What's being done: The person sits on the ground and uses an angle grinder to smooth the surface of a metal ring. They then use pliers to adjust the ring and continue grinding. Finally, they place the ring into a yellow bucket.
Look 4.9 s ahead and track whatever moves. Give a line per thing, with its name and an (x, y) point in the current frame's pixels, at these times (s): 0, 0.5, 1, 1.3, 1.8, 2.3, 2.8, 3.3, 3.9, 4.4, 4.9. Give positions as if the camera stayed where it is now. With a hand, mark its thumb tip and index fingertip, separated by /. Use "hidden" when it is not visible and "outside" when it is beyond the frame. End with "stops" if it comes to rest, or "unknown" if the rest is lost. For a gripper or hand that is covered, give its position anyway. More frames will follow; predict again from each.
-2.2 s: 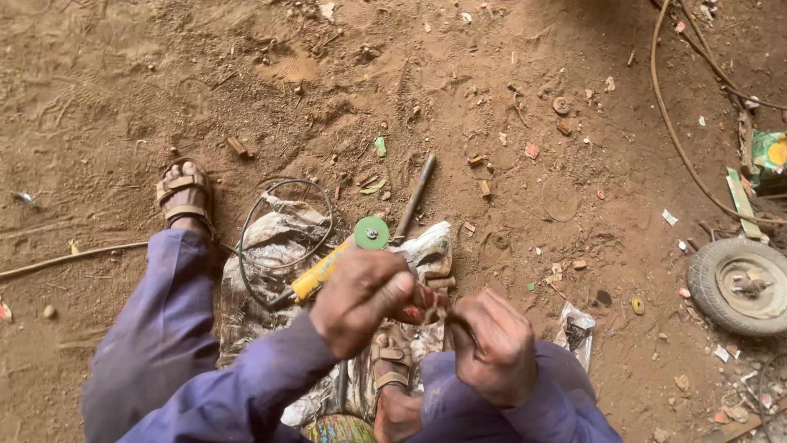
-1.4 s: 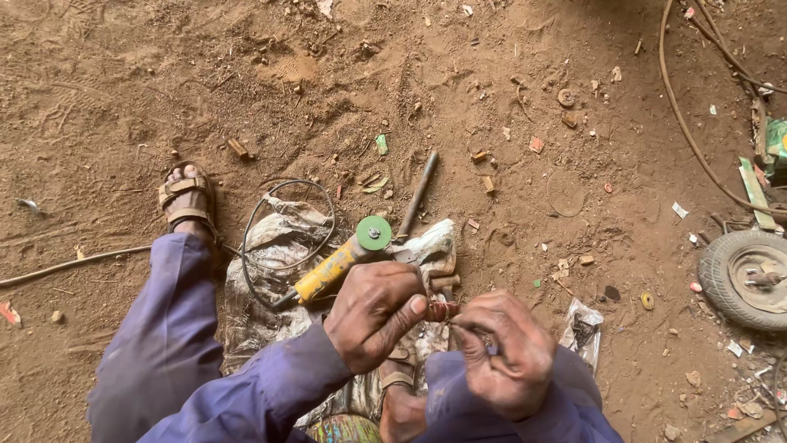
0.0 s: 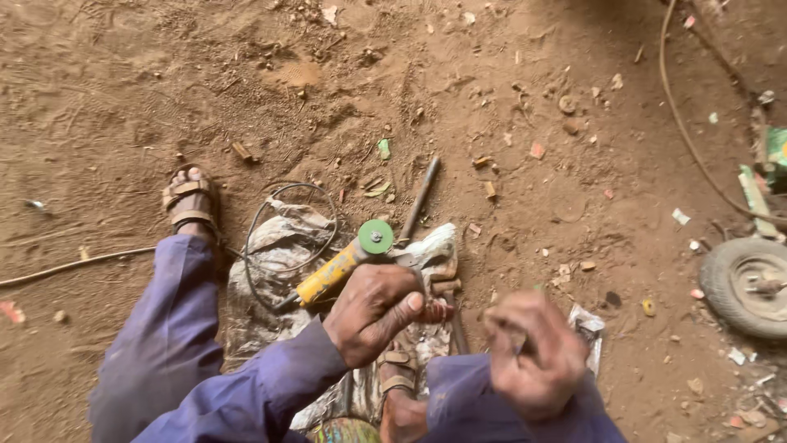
copper wire coil ring: (432, 311) (421, 280) (391, 262) (393, 274) (396, 277) (425, 263) (445, 289) (428, 279) (424, 271) (425, 269) (422, 277)
left hand: (425, 300)/(420, 312) (416, 282)/(411, 291) (396, 282)/(381, 283) (397, 301)/(386, 297) (397, 300)/(387, 297) (428, 304)/(430, 285) (432, 333)/(440, 311) (418, 341)/(436, 314) (420, 347)/(427, 316) (417, 311)/(426, 300) (427, 313)/(411, 270)
right hand: (485, 315)/(485, 310) (487, 312)/(486, 310) (434, 276)/(433, 275) (429, 280)/(431, 281) (432, 284)/(436, 279) (457, 289)/(443, 294) (440, 293)/(429, 289) (478, 282)/(469, 275) (434, 306)/(436, 300) (511, 254)/(492, 263) (484, 261)/(462, 267)

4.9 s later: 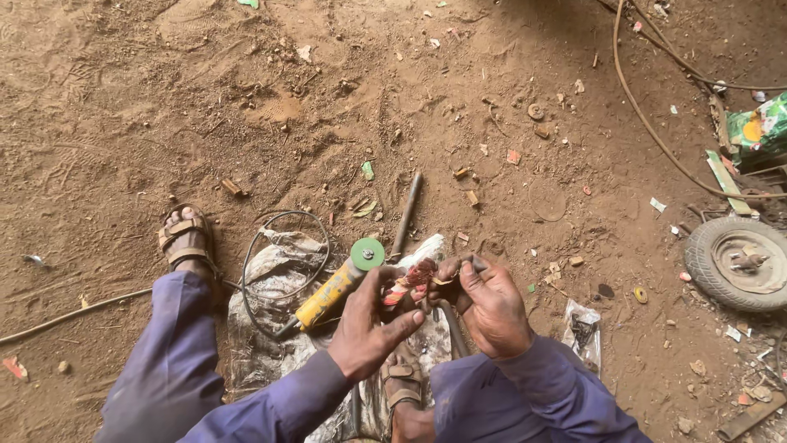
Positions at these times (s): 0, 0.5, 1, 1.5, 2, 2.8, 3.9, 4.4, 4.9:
copper wire coil ring: (412, 283) (406, 269) (411, 273) (406, 295) (399, 281) (399, 285) (410, 320) (407, 318) (400, 287)
left hand: (419, 316)/(402, 278) (399, 282)/(405, 270) (400, 288)/(407, 281) (398, 331)/(421, 320) (383, 281)/(387, 277) (379, 286)/(382, 281) (396, 326)/(403, 321) (382, 310)/(391, 302) (379, 289)/(384, 282)
right hand: (468, 262)/(447, 270) (444, 280)/(426, 291) (404, 300)/(394, 298) (405, 292)/(404, 300) (425, 301)/(419, 302) (460, 258)/(445, 251) (404, 304)/(384, 302) (407, 288)/(396, 295) (394, 310)/(402, 271)

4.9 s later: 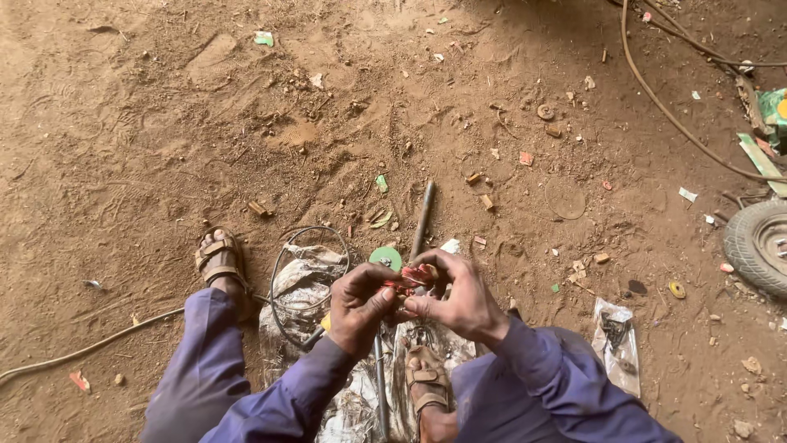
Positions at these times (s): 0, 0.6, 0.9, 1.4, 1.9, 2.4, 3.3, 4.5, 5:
copper wire coil ring: (412, 285) (417, 288) (421, 287) (422, 296) (436, 316) (424, 291) (411, 274) stops
left hand: (392, 288)/(397, 282) (426, 302)/(419, 282) (421, 291)/(415, 282) (418, 292)/(414, 281) (432, 319)/(429, 304) (410, 284)/(412, 278) (398, 272)/(397, 267) (389, 264)/(392, 263) (394, 267)/(399, 264)
right hand: (406, 307)/(414, 272) (407, 300)/(412, 281) (407, 299)/(411, 284) (434, 279)/(421, 279) (423, 296)/(406, 290) (460, 257)/(450, 253) (411, 302)/(418, 304) (409, 313)/(409, 304) (412, 291)/(424, 294)

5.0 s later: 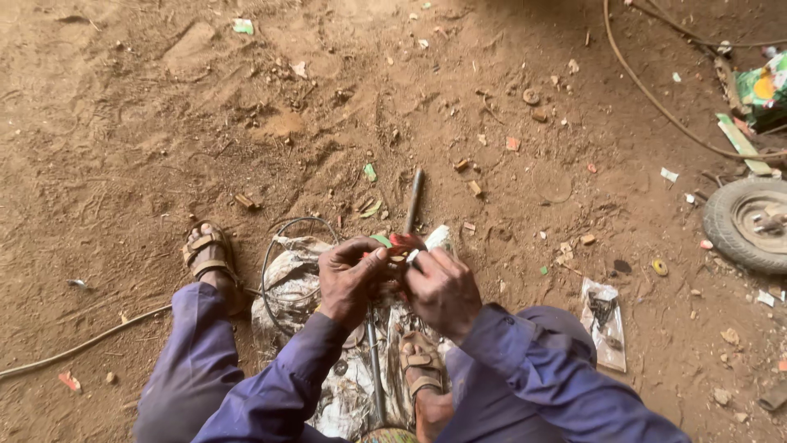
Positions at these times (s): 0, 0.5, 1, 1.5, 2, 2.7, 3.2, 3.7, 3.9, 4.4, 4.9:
copper wire coil ring: (402, 253) (397, 266) (399, 264) (397, 260) (400, 260) (404, 268) (403, 274) (405, 274) (406, 273) (393, 262) (388, 257)
left hand: (384, 251)/(388, 249) (371, 248)/(374, 248) (370, 244)/(374, 241) (369, 242)/(371, 244) (373, 239)/(371, 246) (384, 243)/(386, 234) (389, 241)/(399, 245) (394, 253)/(400, 255) (395, 253)/(400, 254) (378, 238)/(383, 243) (374, 236)/(384, 239)
right hand: (403, 275)/(415, 277) (411, 261)/(393, 259) (391, 255)/(381, 239) (420, 233)/(424, 230) (424, 222)/(427, 225) (411, 229)/(416, 234) (416, 231)/(423, 240) (430, 214)/(436, 223) (429, 209)/(436, 219) (428, 265)/(439, 266) (403, 262)/(399, 254)

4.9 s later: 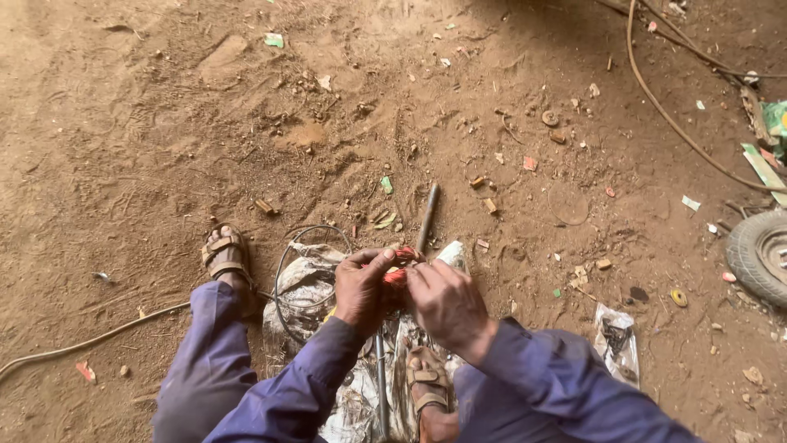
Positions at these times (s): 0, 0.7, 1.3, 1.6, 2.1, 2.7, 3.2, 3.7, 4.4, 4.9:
copper wire coil ring: (402, 271) (397, 271) (403, 272) (407, 274) (409, 284) (414, 303) (410, 286) (403, 264) (404, 267) (405, 271)
left hand: (390, 249)/(400, 252) (384, 249)/(394, 252) (388, 246)/(396, 249) (393, 250)/(402, 252) (395, 258)/(401, 263) (403, 276)/(405, 279) (393, 261)/(396, 267) (384, 245)/(388, 249) (383, 247)/(388, 248) (386, 252)/(390, 257)
right hand: (417, 277)/(413, 268) (428, 315)/(405, 271) (429, 312)/(414, 291) (427, 306)/(431, 309) (418, 264)/(410, 269) (414, 299)/(403, 294) (450, 271)/(457, 271) (427, 294)/(428, 293) (414, 309)/(415, 297) (435, 275)/(450, 284)

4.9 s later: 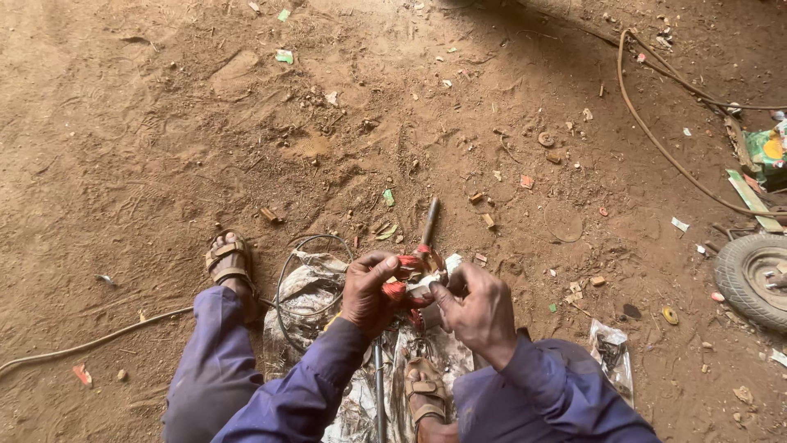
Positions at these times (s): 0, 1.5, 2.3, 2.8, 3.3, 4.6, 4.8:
copper wire coil ring: (412, 278) (408, 331) (428, 276) (403, 142) outside outside outside
left hand: (395, 259)/(399, 264) (385, 302)/(390, 301) (414, 242)/(416, 244) (367, 126)/(369, 135) outside outside outside
right hand: (441, 284)/(455, 292) (435, 323)/(430, 296) (453, 282)/(457, 259) (453, 111)/(448, 123) outside outside outside

